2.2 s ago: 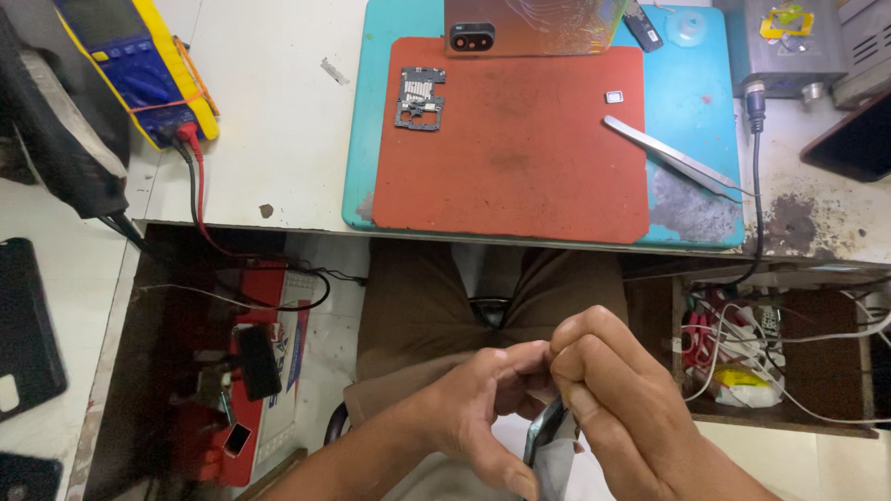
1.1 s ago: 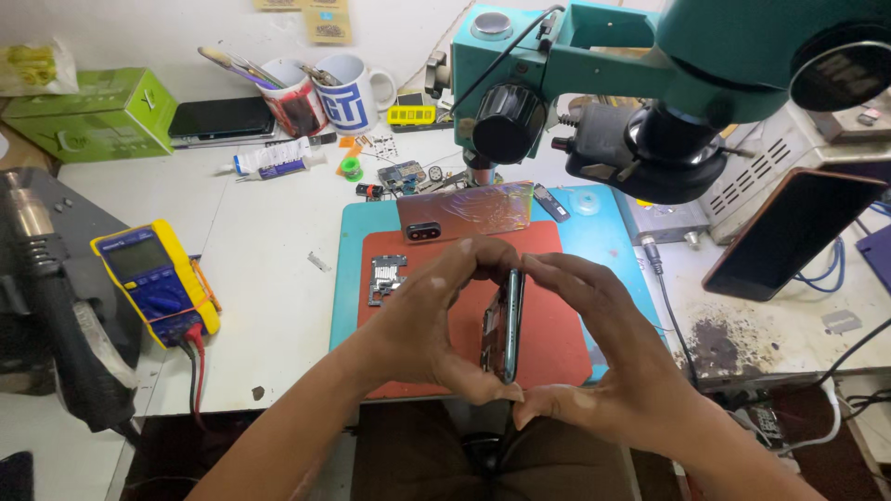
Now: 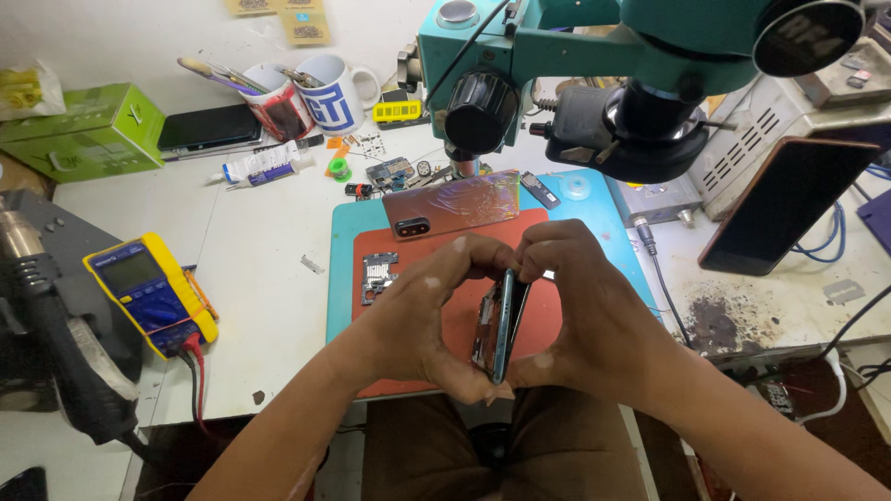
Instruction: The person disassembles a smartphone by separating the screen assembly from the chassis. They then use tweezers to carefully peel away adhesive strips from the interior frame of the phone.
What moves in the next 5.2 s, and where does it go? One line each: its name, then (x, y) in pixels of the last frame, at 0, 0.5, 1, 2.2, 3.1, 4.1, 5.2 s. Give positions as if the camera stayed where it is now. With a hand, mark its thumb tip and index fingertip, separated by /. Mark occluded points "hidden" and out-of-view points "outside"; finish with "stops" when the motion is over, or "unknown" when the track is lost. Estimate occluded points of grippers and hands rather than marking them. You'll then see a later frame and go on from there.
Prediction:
phone chassis frame: (498, 326) (495, 319) (490, 309) (481, 295) (474, 288) (448, 295) (461, 280)
black phone screen panel: (517, 323) (515, 317) (510, 310) (495, 310) (496, 292) (522, 297) (484, 282)
left hand: (500, 397)/(510, 266) (499, 385)/(506, 257) (487, 372)/(495, 253) (491, 364)/(480, 239) (490, 354)/(475, 236) (455, 339)/(440, 230) (481, 326)/(449, 219)
right hand: (503, 376)/(524, 268) (504, 369)/(519, 275) (497, 369)/(512, 277) (489, 369)/(498, 310) (485, 360)/(497, 309) (535, 344)/(551, 208) (491, 383)/(491, 249)

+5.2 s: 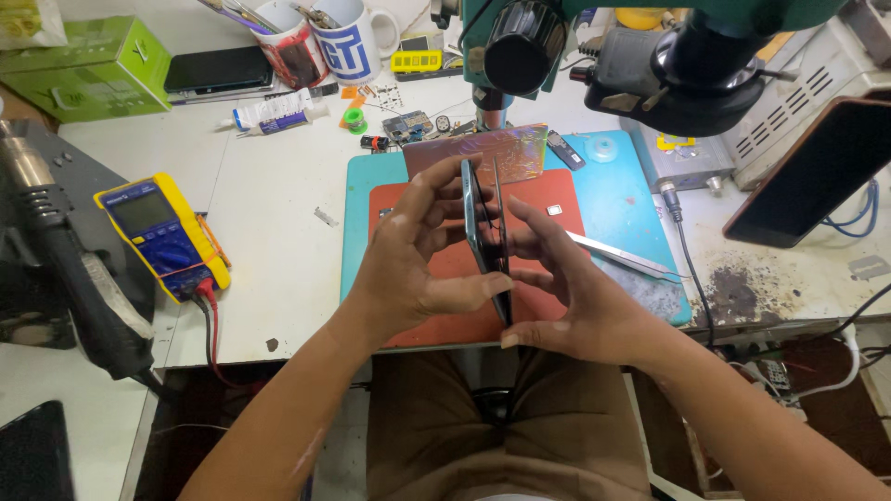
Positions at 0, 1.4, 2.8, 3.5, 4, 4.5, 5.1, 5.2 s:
phone chassis frame: (480, 237) (511, 278) (448, 314) (505, 311) (644, 345) (672, 371) (662, 379) (665, 379)
black phone screen panel: (503, 239) (576, 251) (432, 316) (425, 294) (464, 316) (429, 311) (418, 320) (422, 326)
left hand: (501, 286)/(471, 167) (506, 273)/(487, 176) (392, 352)/(468, 260) (459, 353)/(456, 240) (503, 410)/(473, 252) (433, 373)/(424, 238) (414, 375)/(439, 251) (414, 332)/(453, 266)
right hand: (506, 345)/(512, 205) (543, 371)/(511, 294) (558, 371)/(546, 348) (536, 372)/(516, 317) (540, 416)/(574, 299) (551, 408)/(598, 297) (550, 423)/(599, 310) (551, 422)/(599, 311)

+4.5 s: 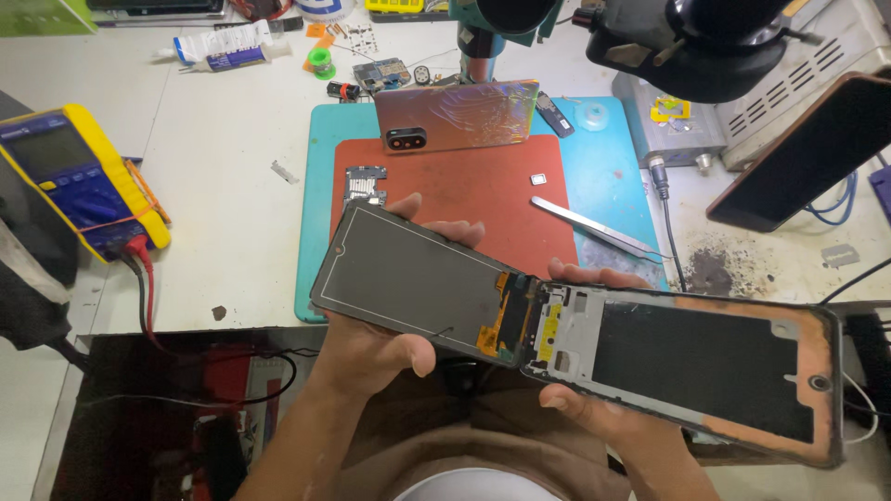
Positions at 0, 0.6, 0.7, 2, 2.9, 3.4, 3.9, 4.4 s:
phone chassis frame: (682, 365) (673, 374) (676, 374) (670, 394) (651, 372) (640, 339) (520, 282) (500, 309)
black phone screen panel: (422, 288) (408, 296) (409, 298) (385, 291) (379, 271) (379, 270) (453, 254) (486, 264)
left hand: (428, 365)/(416, 196) (406, 367)/(431, 212) (404, 313)/(443, 227) (387, 359)/(402, 224) (409, 303)/(411, 198) (368, 233)/(414, 187) (442, 267)/(438, 209) (486, 275)/(451, 192)
right hand: (548, 395)/(606, 276) (547, 411)/(604, 289) (548, 410)/(604, 290) (557, 390)/(625, 284) (543, 373)/(610, 266) (518, 361)/(563, 260) (547, 324)/(498, 292) (560, 314)/(481, 291)

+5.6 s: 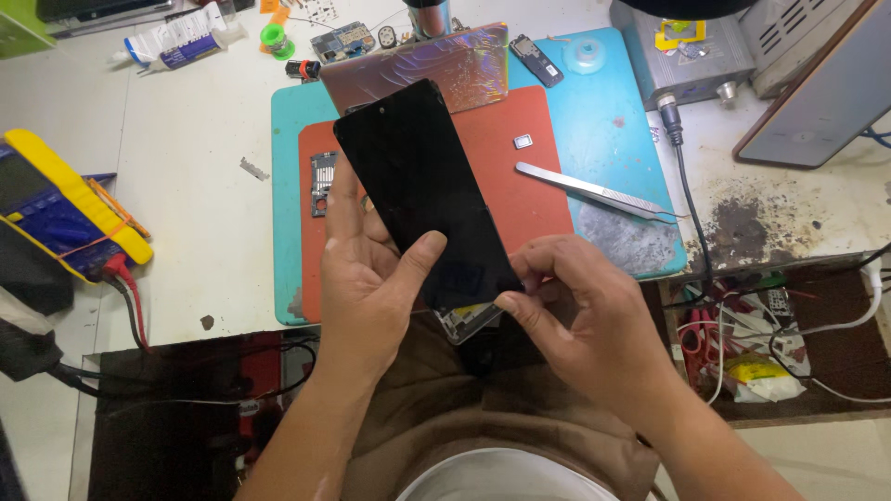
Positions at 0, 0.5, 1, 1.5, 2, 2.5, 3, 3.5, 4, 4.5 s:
phone chassis frame: (466, 317) (444, 233) stops
black phone screen panel: (427, 199) (433, 202) (414, 205) (312, 188) (314, 192) (310, 189) (280, 192) (303, 185) (321, 194) (98, 204)
thin black adhesive strip: hidden hidden (508, 238) (505, 237) (482, 225) (480, 217) (489, 220) (496, 224) (505, 227) (505, 227)
left hand: (439, 236)/(359, 136) (442, 233)/(370, 145) (425, 234)/(342, 144) (324, 224)/(240, 145) (321, 215)/(249, 147) (316, 214)/(241, 150) (303, 219)/(233, 152) (312, 211)/(250, 141) (307, 216)/(253, 154) (85, 257)/(46, 223)
right hand: (505, 302)/(524, 274) (523, 285)/(523, 274) (534, 275)/(531, 265) (533, 275)/(526, 232) (518, 273)/(497, 248) (516, 261)/(496, 235) (575, 239)/(572, 203) (790, 129)/outside (861, 157)/(876, 128) (752, 220)/(758, 192)

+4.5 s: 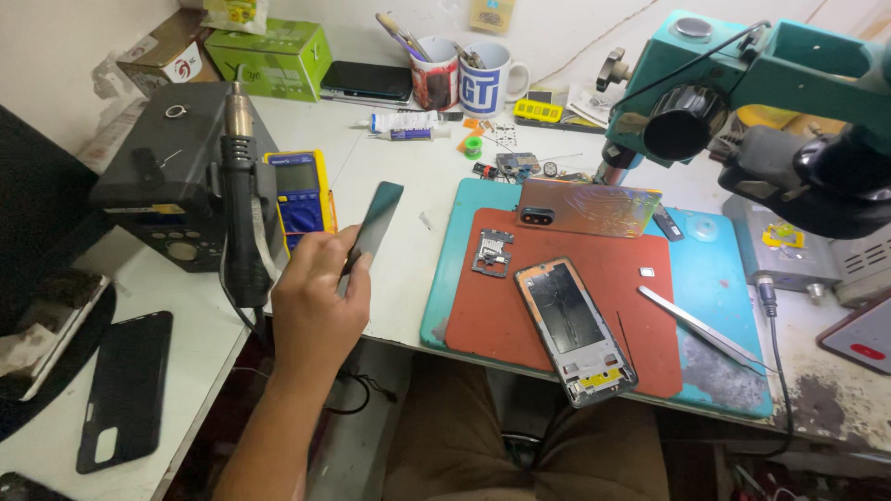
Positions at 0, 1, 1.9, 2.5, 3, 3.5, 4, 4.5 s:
black phone screen panel: (369, 237) (398, 263) stops
metal scalpel: hidden hidden hidden hidden hidden outside (662, 443) (696, 423)
left hand: (357, 264)/(351, 237) (383, 230)/(379, 216) unknown
right hand: (842, 425)/(848, 402) outside unknown

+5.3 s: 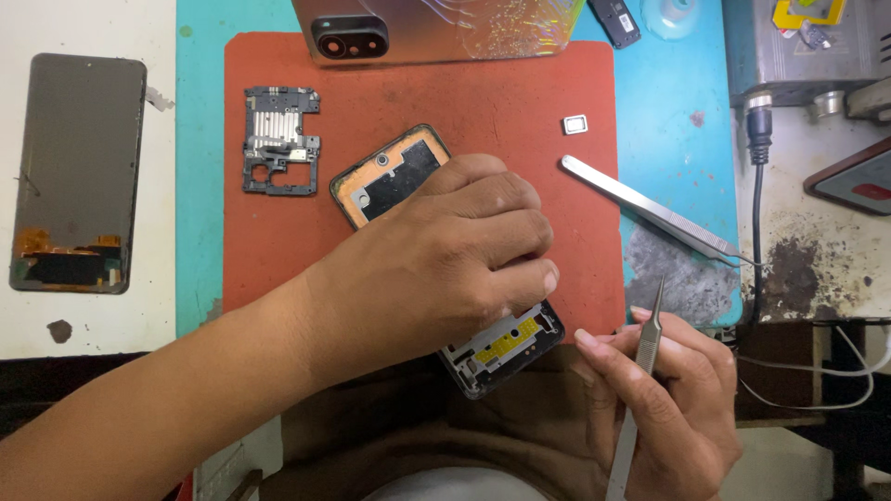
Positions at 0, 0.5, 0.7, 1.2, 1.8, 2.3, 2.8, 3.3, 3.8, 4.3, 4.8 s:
metal scalpel: (635, 397) (618, 388) (621, 387) (610, 376) (625, 333) (577, 295) (575, 291) (578, 285) (568, 284) (572, 284) (561, 279)
left hand: (524, 296)/(537, 281) (522, 293)/(536, 280) (525, 300)/(531, 286) (502, 285)/(519, 257) (497, 344)/(514, 272) (484, 332)/(491, 268) (483, 332)/(488, 273) (485, 329)/(486, 275) (482, 325)/(485, 274) (475, 322)/(484, 274) (476, 320)/(489, 273)
right hand: (573, 348)/(585, 334) (553, 362)/(566, 329) (549, 360)/(566, 325) (562, 348)/(562, 312) (559, 304)/(559, 268) (526, 262)/(509, 225) (521, 254)/(504, 222) (520, 254)/(510, 225) (521, 257)/(500, 224) (527, 259)/(507, 226) (525, 274)/(493, 226)

